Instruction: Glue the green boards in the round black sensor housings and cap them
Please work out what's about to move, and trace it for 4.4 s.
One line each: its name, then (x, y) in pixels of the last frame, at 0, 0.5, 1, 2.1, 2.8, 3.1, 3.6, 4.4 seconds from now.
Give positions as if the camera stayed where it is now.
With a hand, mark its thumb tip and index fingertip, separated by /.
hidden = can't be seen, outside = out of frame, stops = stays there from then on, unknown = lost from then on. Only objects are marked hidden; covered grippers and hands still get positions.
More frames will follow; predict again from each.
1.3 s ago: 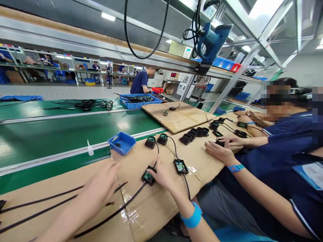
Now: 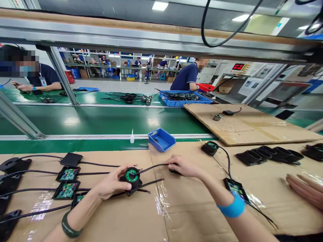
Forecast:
round black sensor housing with cabled circuit box: (131, 179) (127, 180) (129, 181) (139, 193) (140, 192) stops
small white glue bottle: (132, 138) (133, 139) (148, 173) (173, 191) (173, 188) (168, 193) (163, 193) (162, 194)
left hand: (133, 187)/(136, 168) (122, 172)/(129, 170) (129, 176)/(133, 173) (142, 204)/(144, 184) (141, 202)/(145, 181) stops
right hand: (170, 166)/(165, 167) (130, 140)/(130, 135) (145, 172)/(141, 172) (177, 187)/(174, 185) (171, 190)/(171, 183) (163, 197)/(164, 186) (158, 199)/(158, 186) (158, 200)/(156, 187)

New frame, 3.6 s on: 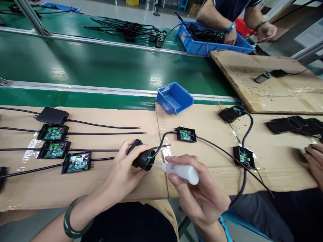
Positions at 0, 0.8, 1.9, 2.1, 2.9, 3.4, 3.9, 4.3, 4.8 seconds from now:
round black sensor housing with cabled circuit box: (143, 157) (144, 158) (144, 157) (144, 157) (145, 158) (144, 159) (144, 160) (145, 162) (152, 170)
small white glue bottle: (182, 172) (179, 173) (179, 171) (178, 175) (182, 177) (185, 179) (188, 177) (211, 166) (191, 184)
left hand: (142, 165)/(150, 148) (142, 165)/(152, 148) (142, 164)/(152, 147) (143, 165)/(152, 148) (144, 165)/(152, 149) (142, 165)/(151, 151) (141, 165)/(152, 151) (159, 177)/(150, 152) (165, 188)/(155, 158)
right hand: (170, 173)/(174, 162) (169, 175)/(172, 164) (169, 173)/(171, 164) (169, 175)/(170, 165) (172, 178)/(174, 169) (171, 176)/(175, 168) (172, 175)/(177, 168) (207, 165)/(201, 157) (173, 181)/(180, 172)

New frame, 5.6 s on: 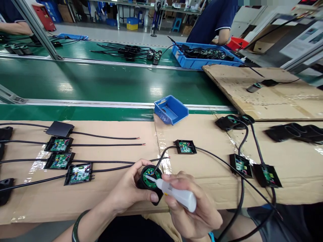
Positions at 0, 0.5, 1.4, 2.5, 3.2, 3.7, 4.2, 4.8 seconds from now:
round black sensor housing with cabled circuit box: (150, 181) (150, 181) (140, 181) (137, 180) (137, 176) (138, 179) (140, 179) (142, 179)
small white glue bottle: (177, 194) (177, 192) (133, 106) stops
round black cap: hidden hidden hidden (166, 107) (176, 100) (124, 149) (134, 169) (144, 177)
left hand: (162, 200)/(153, 168) (163, 202)/(153, 169) (143, 191)/(139, 171) (144, 167)/(147, 151) (170, 110)/(169, 103) (117, 154)/(127, 142) (133, 174)/(136, 159) (144, 185)/(144, 167)
right hand: (168, 194)/(173, 185) (167, 187)/(170, 183) (130, 109)/(132, 105) (149, 172)/(151, 173) (146, 174)/(149, 171) (150, 170)/(152, 174) (153, 172)/(153, 175) (153, 171)/(152, 175)

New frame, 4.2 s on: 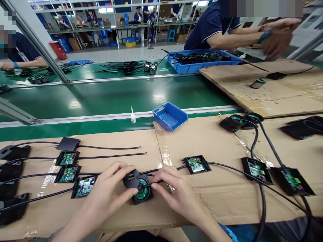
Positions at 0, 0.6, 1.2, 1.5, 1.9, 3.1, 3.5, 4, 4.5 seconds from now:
round black sensor housing with cabled circuit box: (142, 190) (143, 190) (142, 189) (142, 192) (144, 199) (139, 195) (138, 195) (138, 195) (138, 198)
round black cap: (132, 179) (143, 187) (141, 188) (141, 191) (143, 197) (137, 195) stops
left hand: (133, 184)/(136, 169) (145, 196)/(144, 177) (141, 202)/(145, 185) (144, 202)/(146, 184) (149, 214)/(145, 186) (139, 190)/(144, 173) (141, 192)/(148, 177) (141, 188)/(147, 176) (143, 194)/(151, 192)
right hand: (155, 182)/(154, 185) (155, 181)/(154, 185) (154, 181)/(154, 185) (161, 184)/(158, 185) (145, 204)/(144, 181) (141, 200)/(142, 183) (140, 198)/(142, 184) (138, 206)/(141, 185) (137, 205)/(141, 190)

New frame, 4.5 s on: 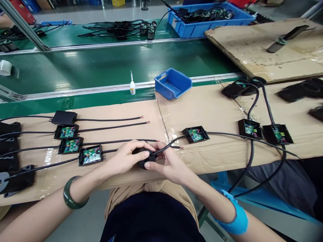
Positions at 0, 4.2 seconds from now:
left hand: (150, 153)/(156, 152) (187, 119)/(197, 117)
right hand: (145, 163)/(147, 152) (240, 77)/(246, 71)

